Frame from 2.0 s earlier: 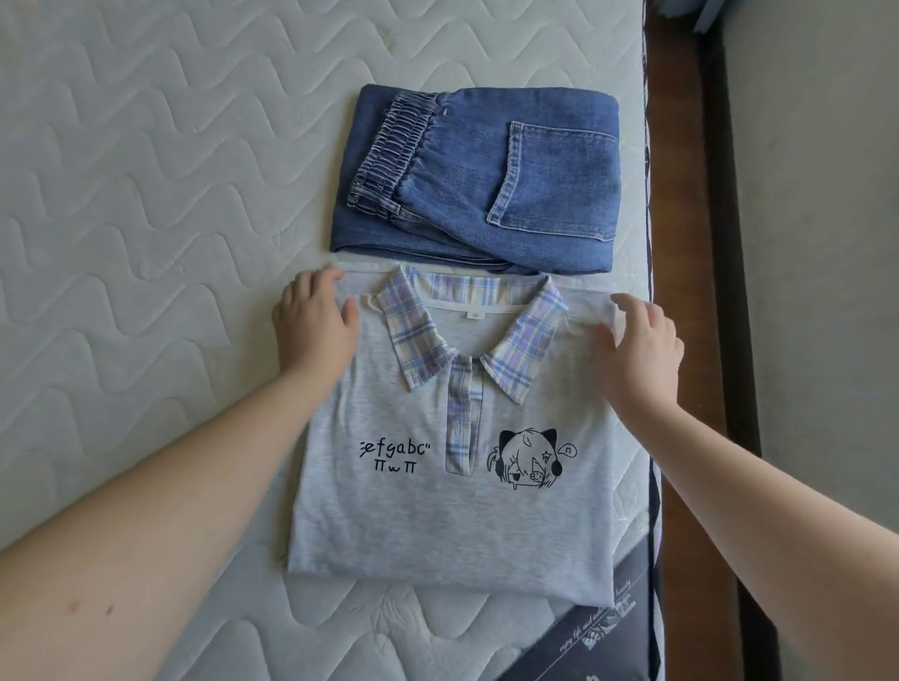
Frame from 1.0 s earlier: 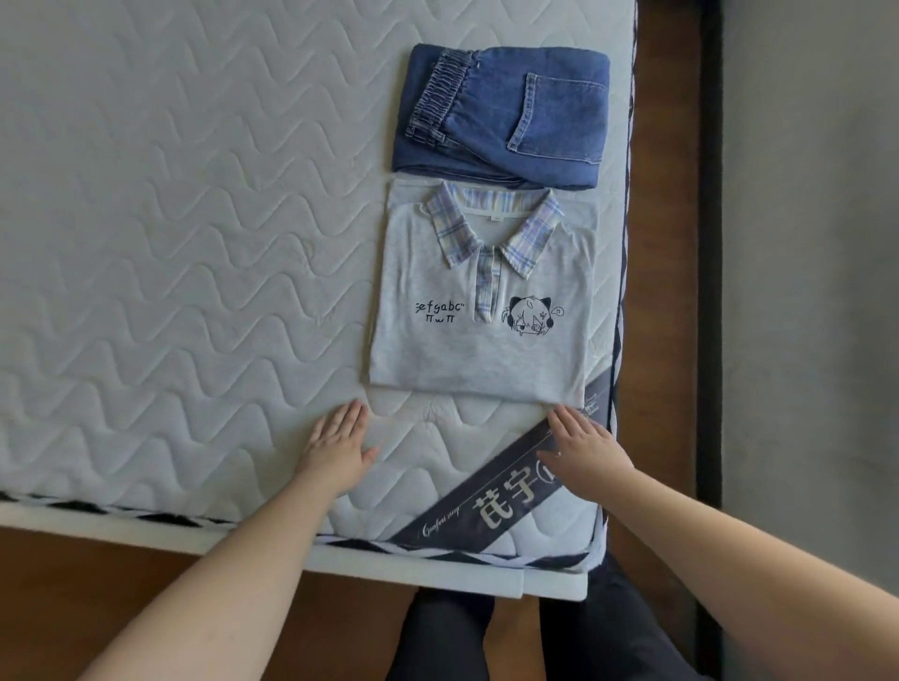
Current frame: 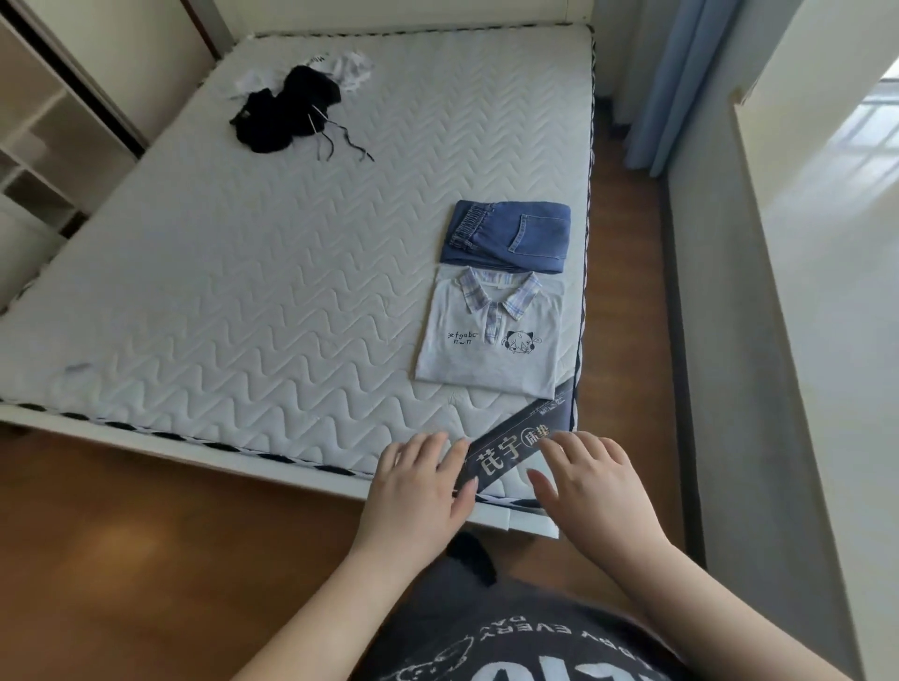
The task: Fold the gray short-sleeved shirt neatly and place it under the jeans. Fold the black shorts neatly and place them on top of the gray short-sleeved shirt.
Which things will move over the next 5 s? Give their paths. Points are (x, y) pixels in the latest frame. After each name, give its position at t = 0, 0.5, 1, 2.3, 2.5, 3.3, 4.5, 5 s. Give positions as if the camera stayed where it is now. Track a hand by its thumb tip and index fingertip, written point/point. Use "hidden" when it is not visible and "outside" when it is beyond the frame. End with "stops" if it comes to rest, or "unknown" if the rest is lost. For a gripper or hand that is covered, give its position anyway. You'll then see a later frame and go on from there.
left hand: (468, 479)/(457, 448) (315, 618)/(300, 584) outside outside outside outside outside outside
right hand: (541, 474)/(551, 459) (422, 566)/(448, 539) outside outside outside outside outside outside

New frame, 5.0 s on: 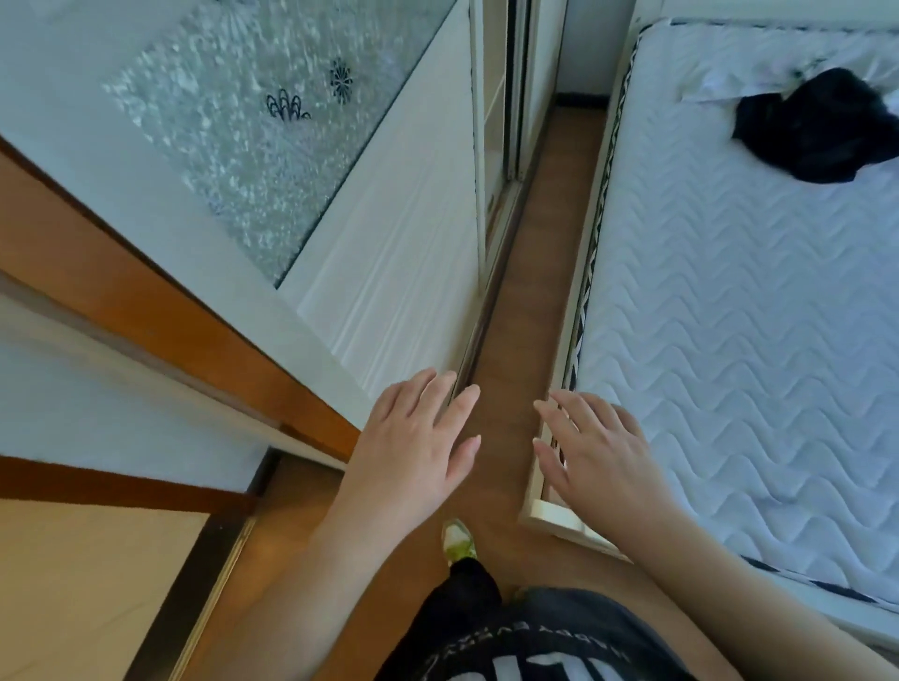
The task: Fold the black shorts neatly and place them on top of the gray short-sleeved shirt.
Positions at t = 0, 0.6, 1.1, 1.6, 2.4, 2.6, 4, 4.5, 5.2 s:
black drawstring shorts: (823, 128) (823, 128) (823, 128) (823, 128) (823, 128) (823, 128) (823, 128) (816, 131) (790, 155)
left hand: (472, 433)/(464, 391) (489, 292)/(486, 261) (543, 165)/(536, 158) (649, 79)/(649, 69) outside outside (829, 60)/(858, 57) (772, 140)/(810, 136) (747, 169)/(753, 171)
right hand: (543, 439)/(549, 412) (539, 295)/(550, 284) (592, 185)/(596, 184) (670, 134)/(682, 123) (777, 22)/(798, 26) (795, 11)/(818, 11) (829, 67)/(856, 72) (808, 138)/(838, 142) (780, 188)/(777, 194)

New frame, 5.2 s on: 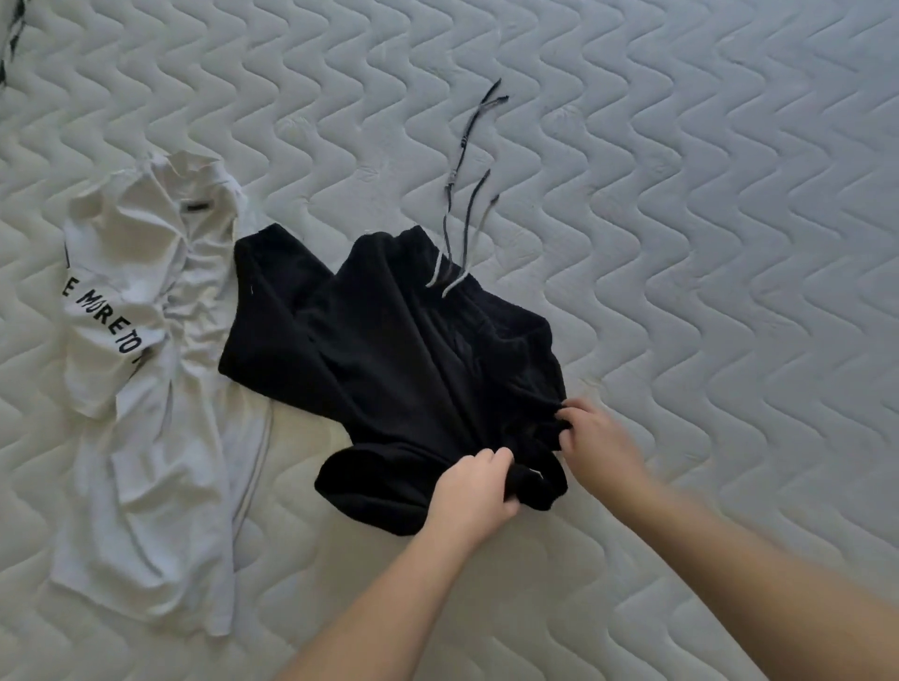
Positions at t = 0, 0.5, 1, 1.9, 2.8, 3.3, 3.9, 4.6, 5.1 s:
black drawstring shorts: (414, 376) (451, 435) (454, 435) (458, 443) (446, 435) (461, 435) (519, 515) hidden hidden
left hand: (515, 489)/(504, 468) (487, 361)/(484, 349) (455, 335)/(452, 302) (539, 338)/(546, 338) (524, 436)/(521, 433) (461, 356)/(446, 320) (413, 510)/(386, 479) unknown
right hand: (568, 423)/(553, 415) (531, 372)/(536, 334) (586, 419)/(612, 426) (605, 436)/(612, 436) (599, 432)/(613, 420) (615, 452)/(634, 449) (813, 542)/(881, 550) unknown

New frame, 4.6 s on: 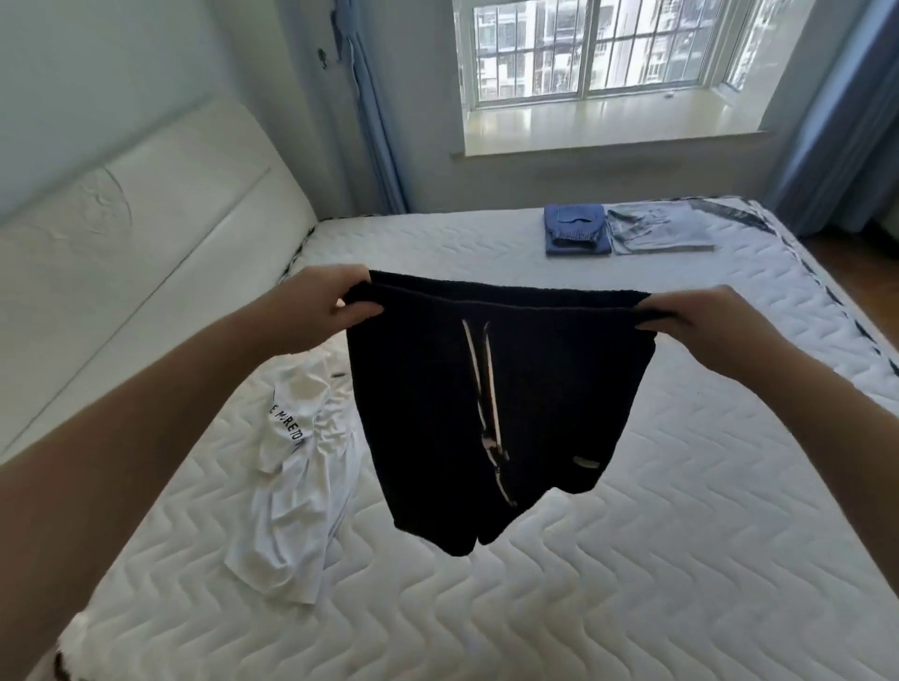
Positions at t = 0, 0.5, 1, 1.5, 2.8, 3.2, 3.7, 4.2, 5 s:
black drawstring shorts: (492, 400) (409, 384) (343, 385) (356, 371) (354, 404) (337, 398) (363, 420) (405, 439) (478, 412)
left hand: (375, 309)/(365, 311) (293, 260)/(234, 255) (241, 242)/(205, 231) (229, 245)/(259, 194) (334, 255)/(351, 262) (315, 274)/(344, 251) (318, 281)/(347, 267) (364, 399)/(392, 314) (478, 354)/(475, 332)
right hand: (643, 326)/(632, 321) (587, 266)/(583, 272) (525, 260)/(505, 265) (532, 260)/(524, 257) (380, 280)/(390, 274) (385, 302)/(345, 272) (429, 300)/(435, 280) (376, 343)/(409, 322) (567, 426)/(561, 434)

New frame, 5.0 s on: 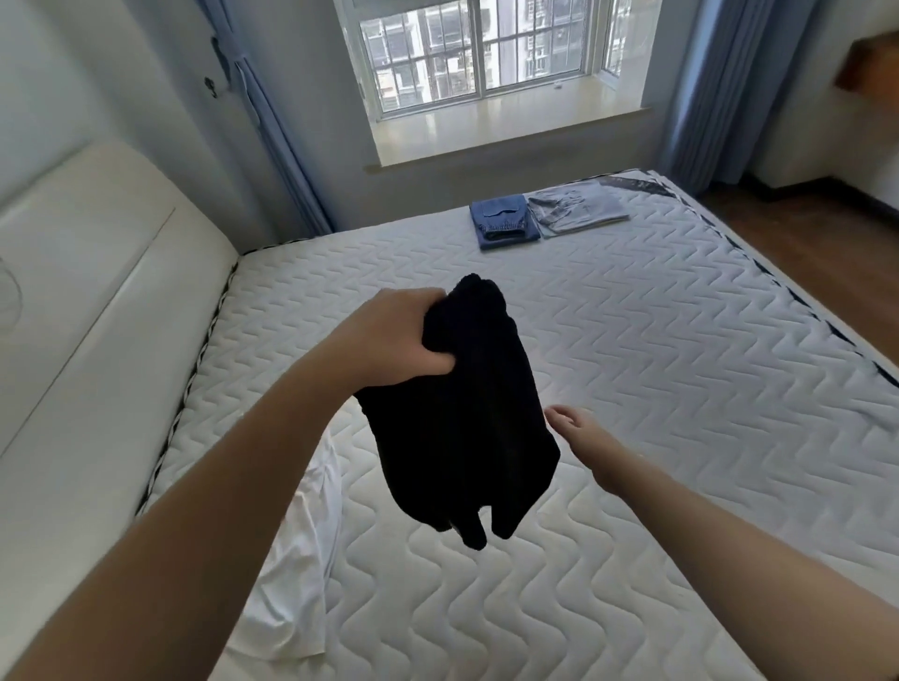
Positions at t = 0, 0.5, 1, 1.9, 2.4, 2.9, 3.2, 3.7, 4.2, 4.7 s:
black drawstring shorts: (464, 414) (494, 394) (536, 409) (661, 558) (658, 558) (548, 556) (504, 554) (487, 552) (486, 547) (498, 547)
left hand: (452, 357)/(444, 336) (470, 334)/(460, 309) (430, 384)/(419, 348) (554, 548)/(538, 516) (574, 616)/(551, 592) (450, 612)/(432, 607) (394, 591)/(374, 588) (374, 587)/(351, 584) (419, 532)/(411, 516) (518, 481)/(518, 457)
right hand: (543, 408)/(538, 416) (588, 407)/(576, 402) (693, 388)/(684, 365) (842, 526)/(825, 504) (750, 480)/(740, 472) (570, 463)/(568, 461) (509, 458)/(508, 458) (480, 460)/(478, 456) (533, 488)/(537, 474) (554, 467)/(568, 467)

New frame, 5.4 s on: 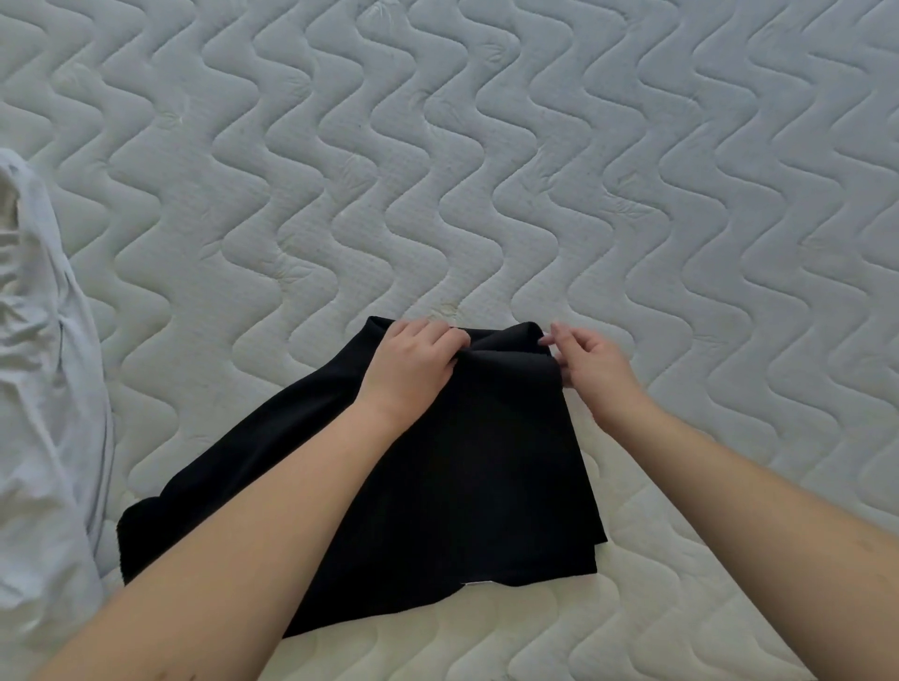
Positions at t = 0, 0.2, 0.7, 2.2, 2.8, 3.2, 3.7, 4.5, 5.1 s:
left hand: (446, 356)/(455, 346) (460, 370)/(454, 348) (409, 335)/(400, 325) (449, 324)/(432, 312) (420, 330)/(414, 318) (418, 303)/(406, 310) (420, 307)/(412, 312) (386, 304)/(366, 286) (372, 354)/(369, 341)
right hand: (552, 325)/(538, 343) (520, 321)/(514, 348) (519, 317)/(518, 337) (548, 319)/(546, 320) (506, 310)/(516, 317) (525, 315)/(525, 323) (533, 298)/(532, 322) (490, 325)/(509, 282) (514, 348)/(501, 344)

